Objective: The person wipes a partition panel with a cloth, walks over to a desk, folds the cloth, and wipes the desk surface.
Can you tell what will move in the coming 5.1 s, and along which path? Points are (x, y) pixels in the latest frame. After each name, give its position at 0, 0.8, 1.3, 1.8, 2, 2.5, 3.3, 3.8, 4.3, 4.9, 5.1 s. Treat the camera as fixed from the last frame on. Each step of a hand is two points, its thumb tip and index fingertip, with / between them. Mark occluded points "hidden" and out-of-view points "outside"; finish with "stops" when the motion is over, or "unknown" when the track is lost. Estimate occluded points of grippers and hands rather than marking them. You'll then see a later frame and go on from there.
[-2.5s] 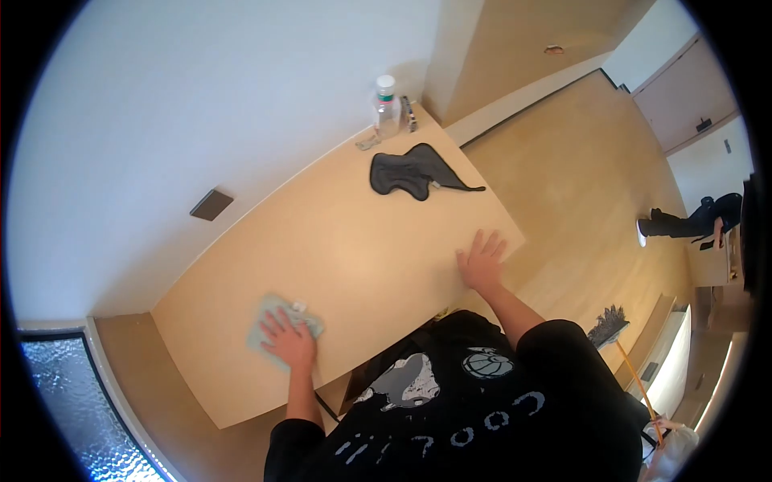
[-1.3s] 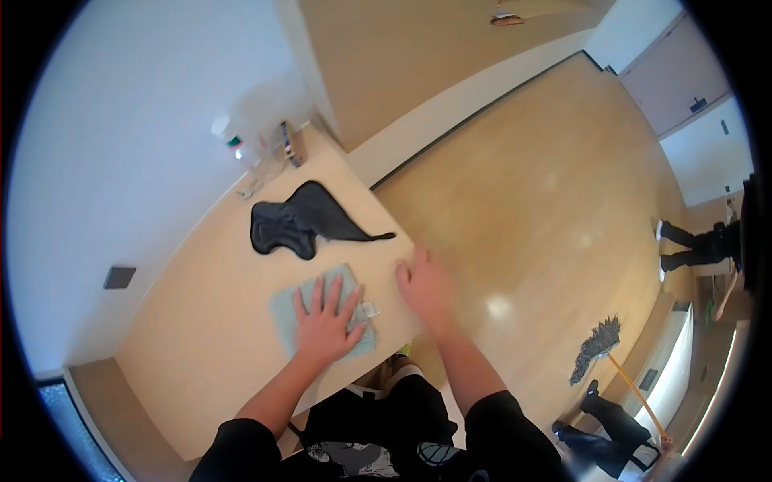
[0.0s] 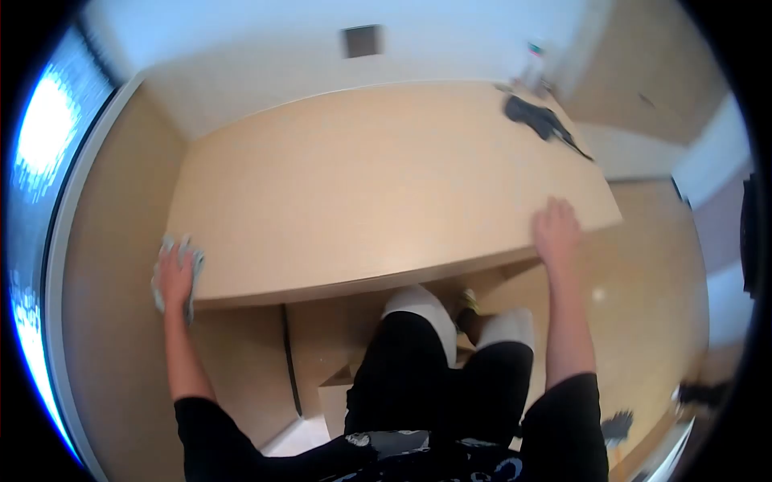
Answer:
light green cloth: (177, 277) (502, 224) (605, 201) (602, 201) (576, 205) (232, 237) (223, 246) (495, 194) (554, 175) (531, 186) (449, 173)
left hand: (188, 255)/(176, 243) (526, 250)/(525, 210) (624, 226)/(625, 201) (620, 230)/(621, 201) (592, 243)/(599, 209) (248, 225)/(232, 204) (235, 226)/(223, 206) (518, 204)/(513, 171) (581, 187)/(573, 159) (558, 205)/(555, 174) (475, 183)/(472, 152)
right hand: (540, 215)/(553, 200) (600, 207)/(610, 195) (532, 343)/(541, 329) (527, 346)/(535, 335) (527, 347)/(533, 336) (523, 342)/(529, 331) (516, 334)/(525, 324) (522, 327)/(528, 321) (521, 329)/(527, 323) (517, 341)/(521, 336) (515, 342)/(519, 337)

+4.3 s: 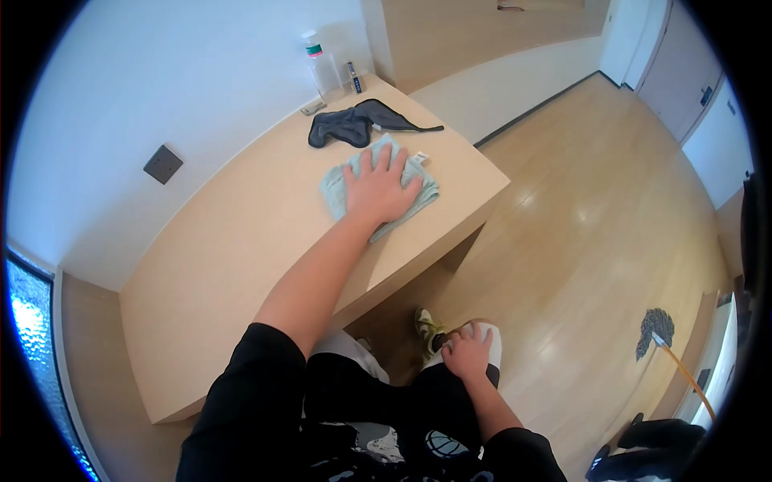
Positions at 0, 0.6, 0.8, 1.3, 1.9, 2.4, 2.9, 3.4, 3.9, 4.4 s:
light green cloth: (379, 186) (347, 220) (266, 252) (146, 352) (161, 338) (254, 245) (322, 189) (178, 278) (140, 305) (135, 288)
left hand: (417, 179)/(399, 150) (382, 227)/(372, 188) (285, 253)/(276, 219) (143, 340)/(135, 333) (164, 329)/(152, 315) (276, 247)/(266, 213) (353, 194)/(343, 161) (184, 270)/(174, 254) (139, 290)/(131, 287) (134, 272)/(126, 272)
right hand: (447, 346)/(454, 336) (452, 357)/(459, 348) (450, 358)/(456, 350) (437, 347)/(445, 340) (447, 179)/(461, 159) unknown

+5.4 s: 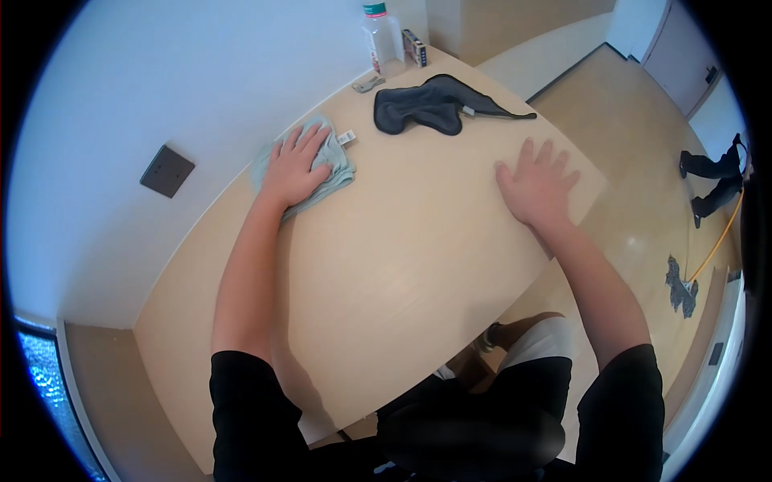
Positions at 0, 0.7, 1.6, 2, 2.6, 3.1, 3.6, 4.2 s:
light green cloth: (304, 164) (324, 185) (182, 431) (202, 421) (377, 242) (425, 204) (223, 377) (191, 445)
left hand: (326, 169)/(324, 130) (346, 197)/(347, 153) (176, 421)/(164, 414) (201, 410)/(181, 396) (409, 239)/(384, 192) (463, 209)/(440, 165) (234, 373)/(208, 349) (187, 436)/(173, 429)

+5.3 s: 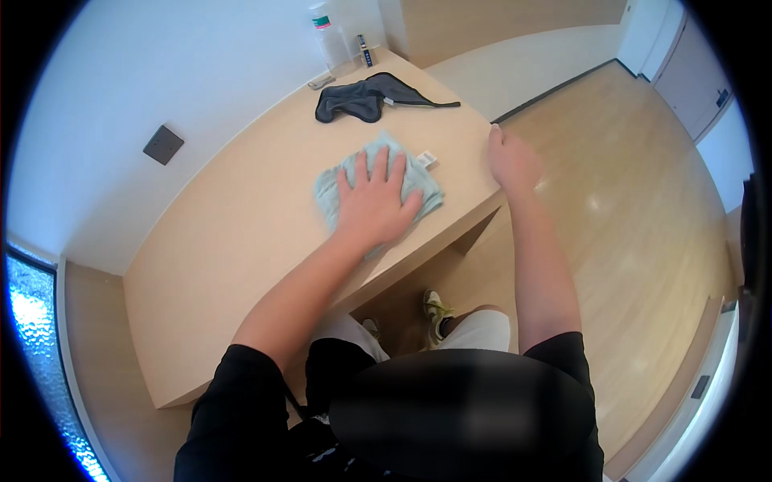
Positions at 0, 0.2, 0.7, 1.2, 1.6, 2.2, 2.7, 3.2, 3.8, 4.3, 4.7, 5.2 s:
light green cloth: (378, 193) (398, 166) (476, 150) (485, 144) (486, 150) (375, 233) (308, 281) (181, 361) (157, 380) (188, 366) (261, 330) (363, 273)
left hand: (414, 195)/(394, 155) (434, 168)/(413, 132) (509, 165)/(499, 126) (525, 150)/(505, 122) (527, 163)/(506, 129) (423, 257)/(396, 202) (333, 317)/(298, 269) (185, 366)/(165, 354) (157, 380)/(148, 371) (196, 372)/(184, 351) (269, 346)/(258, 306) (374, 303)/(376, 250)
right hand: (498, 129)/(503, 144) (512, 125)/(507, 141) (532, 173)/(512, 165) (491, 221)/(491, 217) (460, 305)/(458, 297) (422, 233)/(420, 209) (365, 290)/(355, 259) (381, 217)/(382, 192) (372, 232)/(377, 213) (383, 236)/(389, 222) (404, 259)/(408, 254) (492, 321)/(497, 312)

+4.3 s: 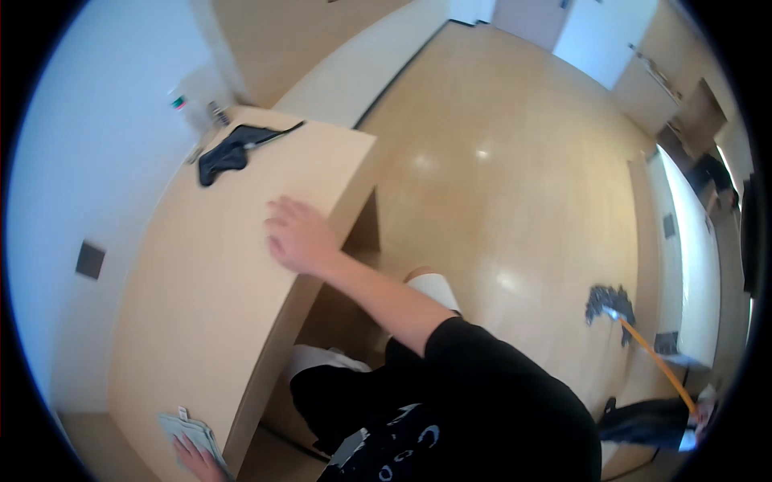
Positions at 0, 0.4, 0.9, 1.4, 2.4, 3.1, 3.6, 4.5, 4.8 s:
light green cloth: (193, 445) (224, 364) (273, 274) (327, 169) (267, 229) (159, 465) (156, 461) (241, 247) (262, 197)
left hand: (202, 447)/(183, 433) (237, 374)/(213, 345) (293, 295)/(274, 253) (360, 177)/(342, 139) (292, 234)/(272, 200) (152, 453)/(141, 451) (151, 450)/(141, 448) (267, 233)/(240, 209) (289, 178)/(260, 165)
right hand: (273, 240)/(274, 228) (294, 247)/(296, 242) (408, 273)/(409, 265) (406, 278)/(409, 275) (403, 288)/(405, 286) (390, 294)/(394, 291) (385, 303)/(388, 298) (381, 300)/(383, 294) (382, 298)/(384, 291)

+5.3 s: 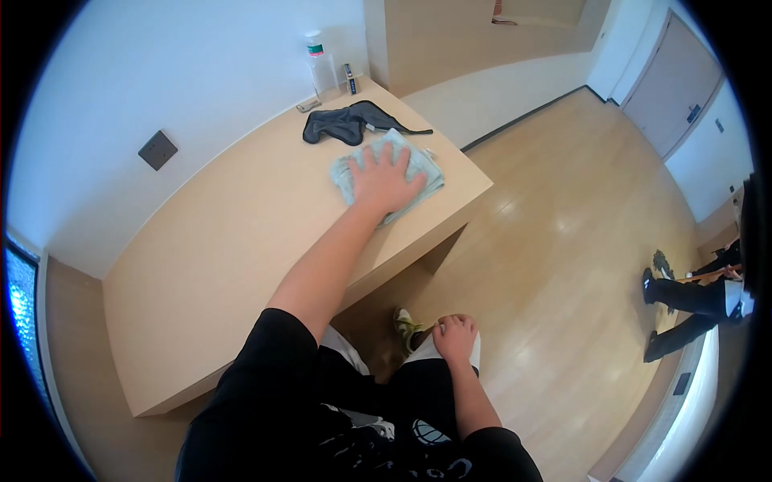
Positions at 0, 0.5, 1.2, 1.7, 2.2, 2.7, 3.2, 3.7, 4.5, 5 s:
light green cloth: (387, 176) (326, 247) (124, 359) (138, 349) (245, 263) (270, 244) (317, 194) (309, 198) (127, 314) (117, 294)
left hand: (424, 178)/(404, 148) (352, 266)/(351, 222) (122, 347)/(113, 341) (144, 344)/(130, 327) (263, 277)/(256, 237) (301, 248)/(289, 203) (351, 188)/(329, 153) (336, 195)/(317, 163) (126, 298)/(115, 293) (113, 276)/(105, 281)
right hand: (437, 325)/(442, 323) (434, 332)/(438, 327) (450, 237)/(460, 220) (405, 196)/(417, 177) (404, 198)/(417, 177) (403, 198)/(415, 178) (403, 197)/(415, 177) (406, 198)/(417, 177) (420, 197)/(425, 176) (421, 200)/(425, 177)

